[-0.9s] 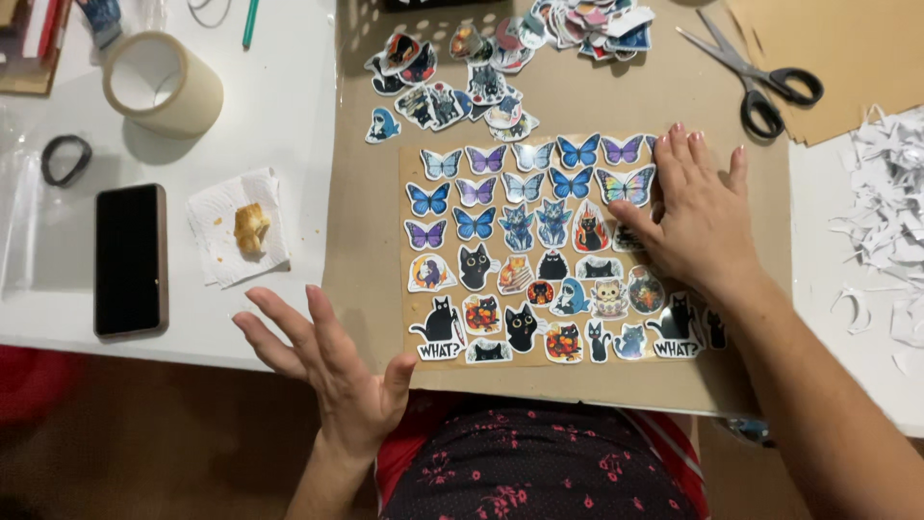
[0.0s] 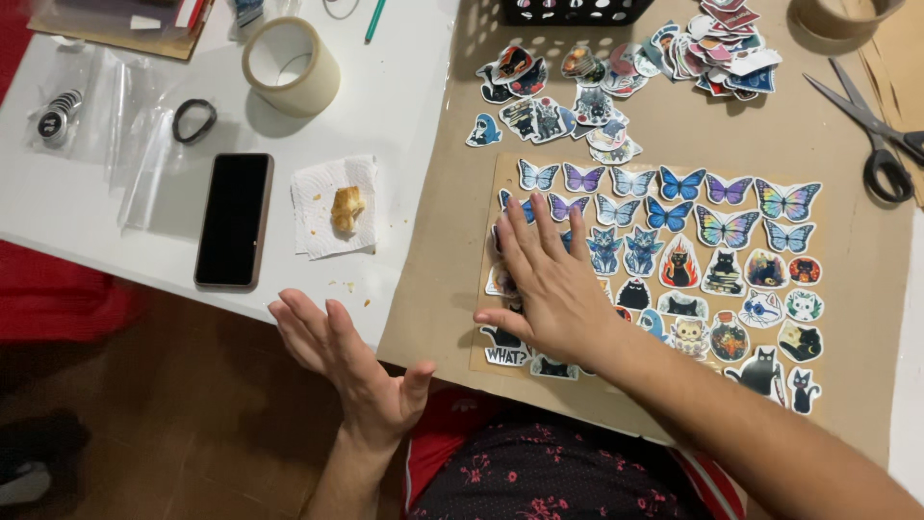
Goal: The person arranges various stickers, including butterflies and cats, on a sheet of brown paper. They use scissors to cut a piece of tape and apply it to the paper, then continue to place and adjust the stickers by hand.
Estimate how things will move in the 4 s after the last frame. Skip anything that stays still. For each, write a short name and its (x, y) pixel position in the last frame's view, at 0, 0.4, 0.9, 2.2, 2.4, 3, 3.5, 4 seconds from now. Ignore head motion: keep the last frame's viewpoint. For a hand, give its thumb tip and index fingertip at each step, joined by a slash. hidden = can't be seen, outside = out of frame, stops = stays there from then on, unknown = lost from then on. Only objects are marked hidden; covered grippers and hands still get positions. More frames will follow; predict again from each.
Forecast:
small piece of clear tape: hidden (224, 320) (174, 343) (149, 345) hidden hidden hidden hidden
left hand: (430, 373)/(330, 304) (396, 368)/(290, 310) (372, 380)/(248, 328) (349, 343)/(212, 337) (431, 310)/(337, 270) (522, 131)/(513, 89) (620, 254)/(593, 166) (603, 216)/(575, 110)
right hand: (476, 317)/(498, 221) (461, 385)/(487, 286) (415, 418)/(398, 365) (499, 325)/(492, 292) (692, 270)/(691, 244) (783, 210)/(788, 176) (662, 258)/(709, 183) (785, 273)/(838, 215)

